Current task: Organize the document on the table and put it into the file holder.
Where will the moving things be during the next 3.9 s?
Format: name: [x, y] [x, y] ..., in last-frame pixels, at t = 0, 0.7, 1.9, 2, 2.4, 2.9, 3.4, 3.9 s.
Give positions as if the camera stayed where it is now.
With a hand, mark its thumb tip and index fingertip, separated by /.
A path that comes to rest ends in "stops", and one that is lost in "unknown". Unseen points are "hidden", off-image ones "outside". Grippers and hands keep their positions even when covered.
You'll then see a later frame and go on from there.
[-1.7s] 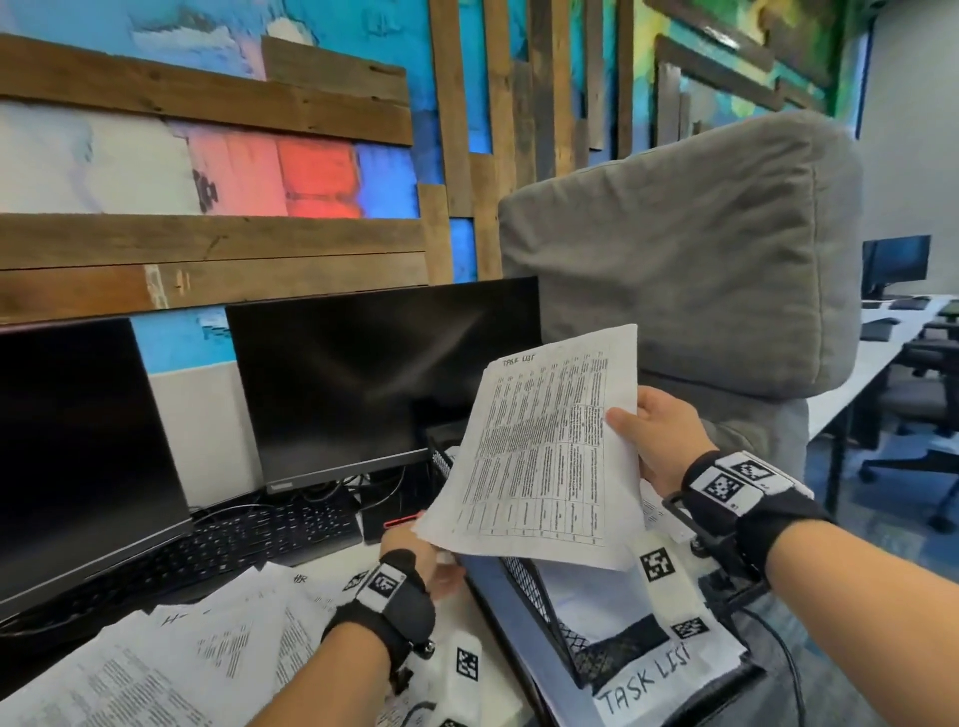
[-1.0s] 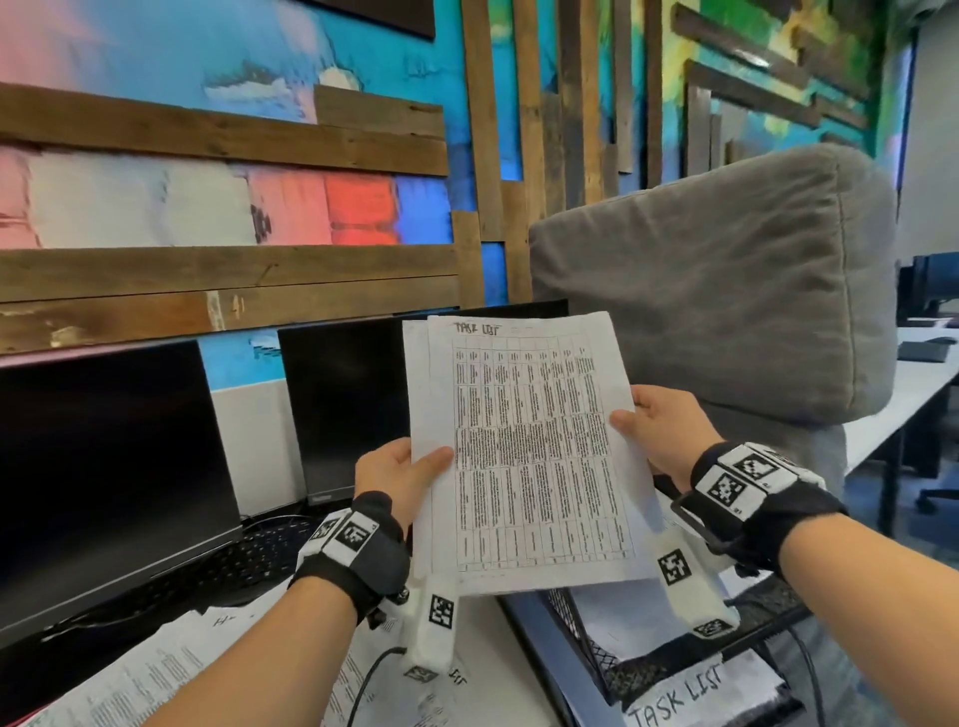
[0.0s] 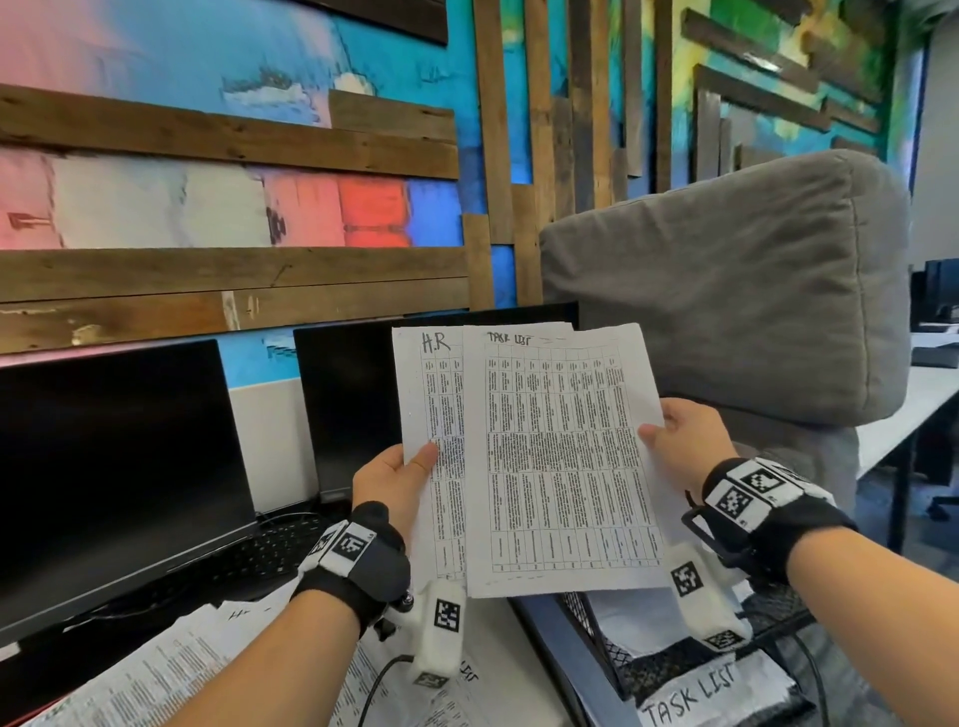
printed sheet headed Task List: [566, 457] [624, 519] [481, 500] stops
printed sheet headed HR: [437, 457] [429, 463] [440, 626] [465, 630] [543, 636] [566, 644] hidden hidden
printed sheet headed Task List: [157, 675] [157, 675] [157, 675] [157, 675] [157, 675] [157, 675] [157, 675] outside
left hand: [433, 450]/[439, 454] [357, 457]/[356, 457] [360, 601]/[366, 595] [385, 606]/[391, 599] [495, 618]/[505, 611] [520, 576]/[513, 590] [266, 575]/[247, 598] outside
right hand: [647, 427]/[635, 423] [674, 461]/[666, 454] [587, 574]/[585, 562] [588, 574]/[584, 561] [620, 568]/[599, 555] [620, 549]/[607, 541] [407, 512]/[398, 518] [269, 657]/[272, 641]

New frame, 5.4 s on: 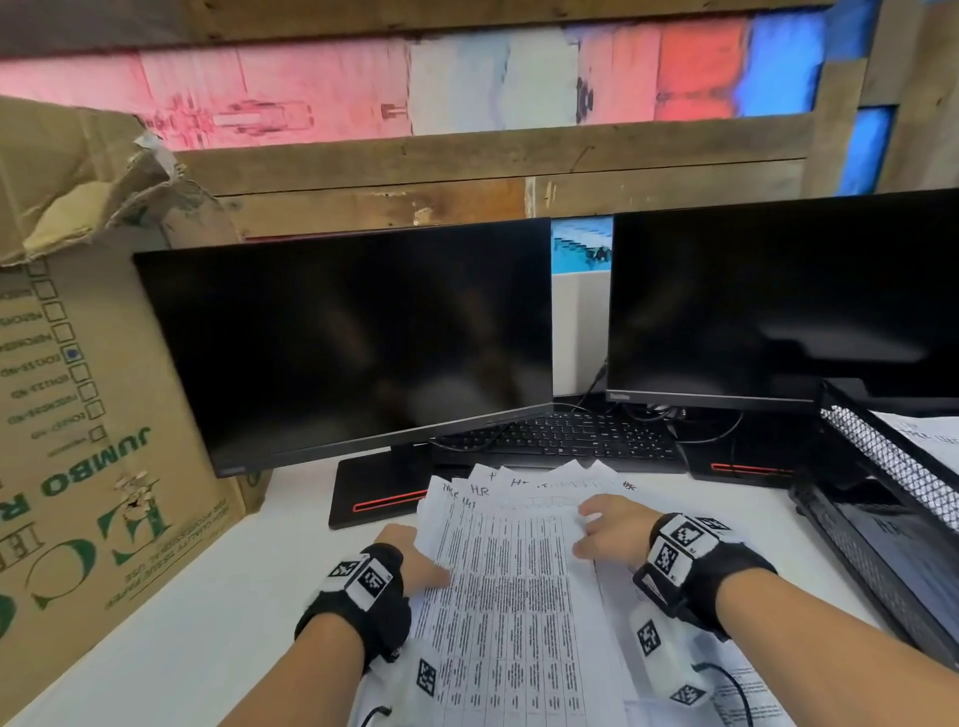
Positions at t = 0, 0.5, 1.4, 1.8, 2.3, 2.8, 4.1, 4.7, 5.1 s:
printed sheet headed Task List: [506, 597] [491, 574] [536, 598] [549, 598] [563, 602] [556, 539] [589, 454] [951, 408] outside
printed sheet headed HR: hidden hidden hidden hidden hidden hidden hidden [726, 417] [875, 465]
left hand: [453, 573]/[442, 552] [441, 541]/[444, 522] [506, 574]/[461, 542] [507, 562]/[467, 516] [506, 552]/[477, 528] [490, 497]/[487, 485] [504, 438]/[512, 436] [718, 351]/[731, 362] [785, 359]/[791, 368]
right hand: [573, 544]/[580, 508] [578, 538]/[605, 499] [626, 583]/[612, 533] [617, 569]/[631, 526] [625, 573]/[633, 507] [631, 462]/[624, 434] [682, 439]/[673, 431] outside outside

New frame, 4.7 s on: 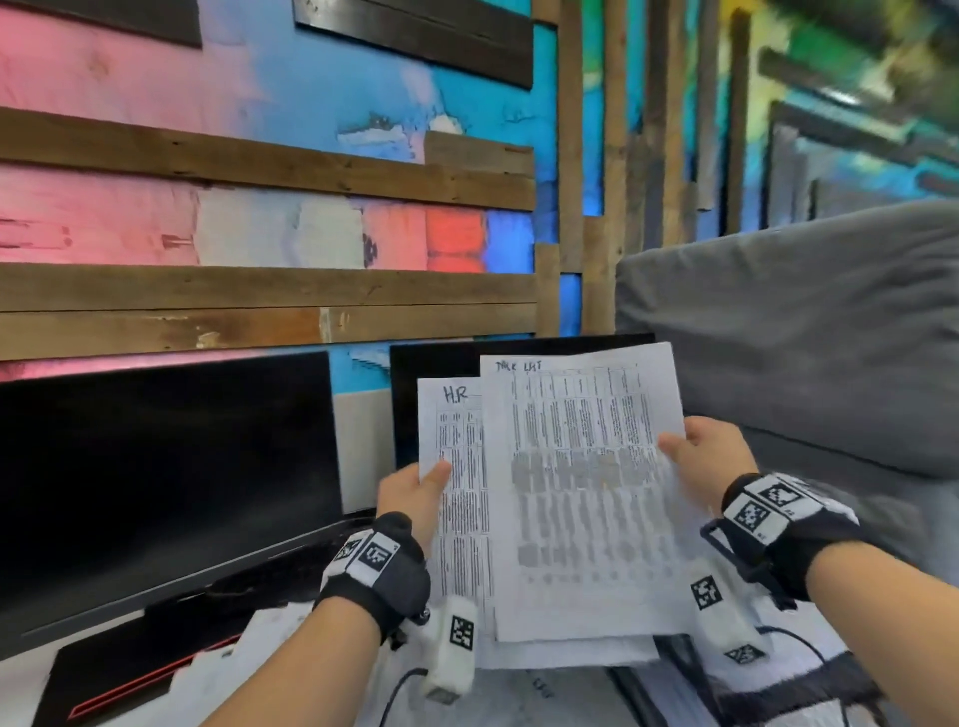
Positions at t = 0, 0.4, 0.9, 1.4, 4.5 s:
printed sheet headed Task List: [587, 487] [735, 529] [680, 559] [662, 555] hidden
printed sheet headed HR: [457, 517] [558, 536] [499, 524] [524, 499] [652, 697]
left hand: [448, 464]/[457, 471] [499, 463]/[502, 469] [439, 461]/[440, 482] [447, 440]/[457, 442] [588, 629]/[588, 614]
right hand: [668, 441]/[677, 459] [812, 471]/[799, 474] [738, 500]/[736, 499] [613, 450]/[631, 438] [754, 507]/[736, 500]

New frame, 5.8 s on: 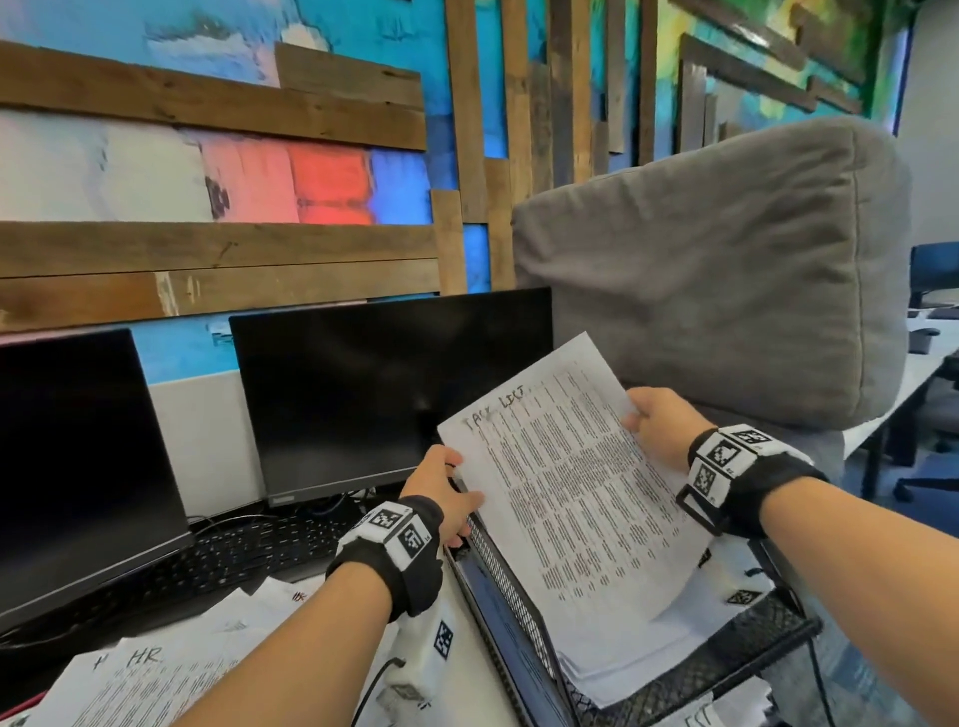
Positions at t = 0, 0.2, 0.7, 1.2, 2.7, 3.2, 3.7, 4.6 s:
printed sheet headed Task List: [572, 487] [572, 533] [521, 524] stops
printed sheets headed HR: [142, 690] [142, 690] [142, 690] hidden outside outside [144, 655] [62, 608]
left hand: [479, 492]/[463, 463] [477, 493]/[467, 478] [462, 494]/[469, 498] [295, 514]/[305, 523] outside outside outside/[7, 679] outside
right hand: [624, 418]/[613, 419] [598, 505]/[591, 427] [591, 502]/[595, 478] [480, 467]/[479, 477] [236, 707]/[281, 669] outside/[287, 679] [238, 680]/[297, 572] [216, 532]/[239, 537]

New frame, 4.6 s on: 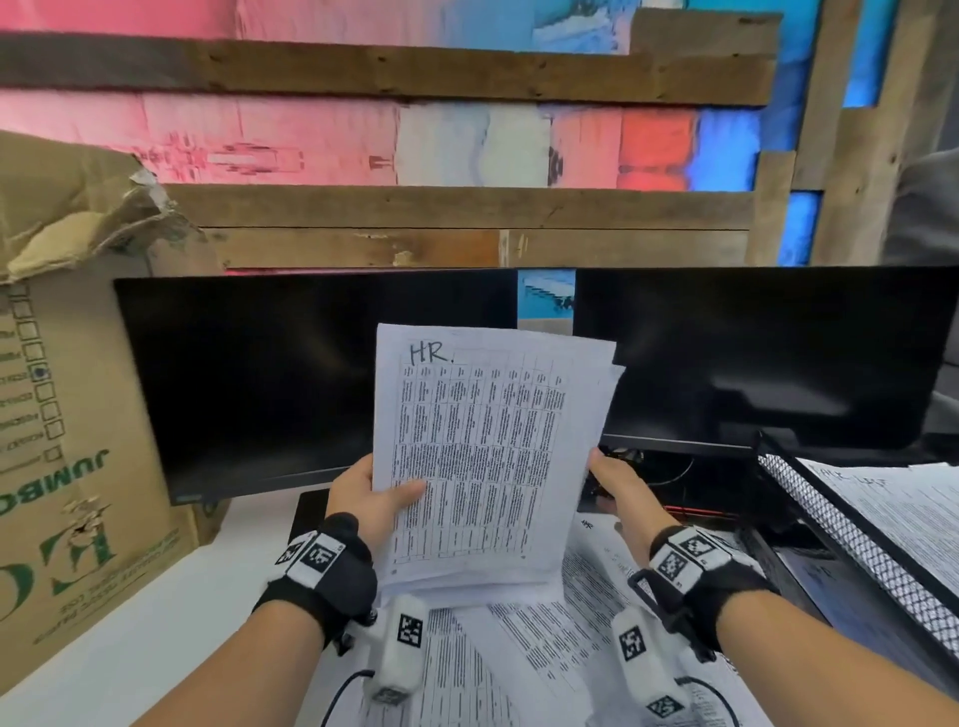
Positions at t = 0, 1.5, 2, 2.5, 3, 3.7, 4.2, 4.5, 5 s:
printed sheets headed HR: [482, 462] [538, 477] [637, 454] [662, 489] [607, 513] [749, 629] [833, 695] [903, 688] [952, 702]
printed sheet headed Task List: hidden hidden hidden hidden hidden [876, 390] outside outside outside
printed sheet headed HR: hidden hidden hidden hidden hidden [954, 219] outside outside outside
left hand: [420, 482]/[415, 455] [454, 443]/[445, 446] [526, 433]/[525, 455] [517, 450]/[505, 428] [508, 448]/[503, 471] [603, 513]/[606, 517] [643, 547]/[652, 552] [695, 546]/[700, 549] [700, 551]/[694, 532]
right hand: [588, 442]/[583, 453] [591, 453]/[603, 442] [707, 423]/[714, 425] [709, 472]/[697, 461] [649, 536]/[636, 523] outside/[936, 389] outside outside outside

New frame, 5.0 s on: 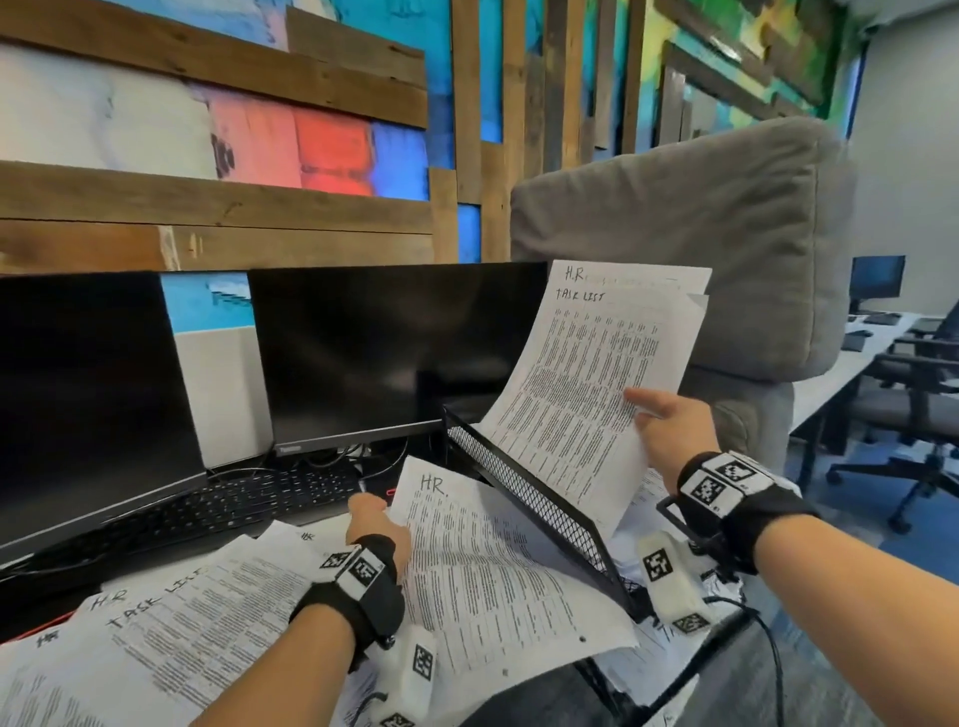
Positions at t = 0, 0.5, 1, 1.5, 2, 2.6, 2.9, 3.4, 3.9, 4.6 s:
printed sheets headed HR: [494, 577] [509, 587] [465, 600] [392, 614] [508, 649] [586, 631] [587, 637] [587, 637] [587, 637] hidden
printed sheet headed Task List: [587, 402] [580, 390] [567, 390] [568, 415] [574, 404] [609, 393] [596, 360] [559, 377] [563, 350] [562, 365]
printed sheet headed HR: [626, 277] [611, 273] hidden hidden hidden hidden hidden [454, 326] [437, 314] [432, 364]
left hand: [391, 525]/[385, 510] [399, 529]/[407, 512] [384, 535]/[372, 497] [333, 534]/[324, 491] [442, 549]/[430, 516] [506, 523]/[511, 519] [456, 467]/[441, 454] [493, 388]/[495, 386] [465, 359]/[466, 373] [408, 352]/[413, 371]
right hand: [641, 415]/[623, 390] [623, 409]/[607, 382] [595, 422]/[573, 393] [585, 442]/[569, 412] [606, 420]/[580, 387] [671, 408]/[630, 387] [664, 369]/[630, 354] [649, 358]/[627, 363] [651, 336]/[657, 315] [650, 337]/[648, 326]

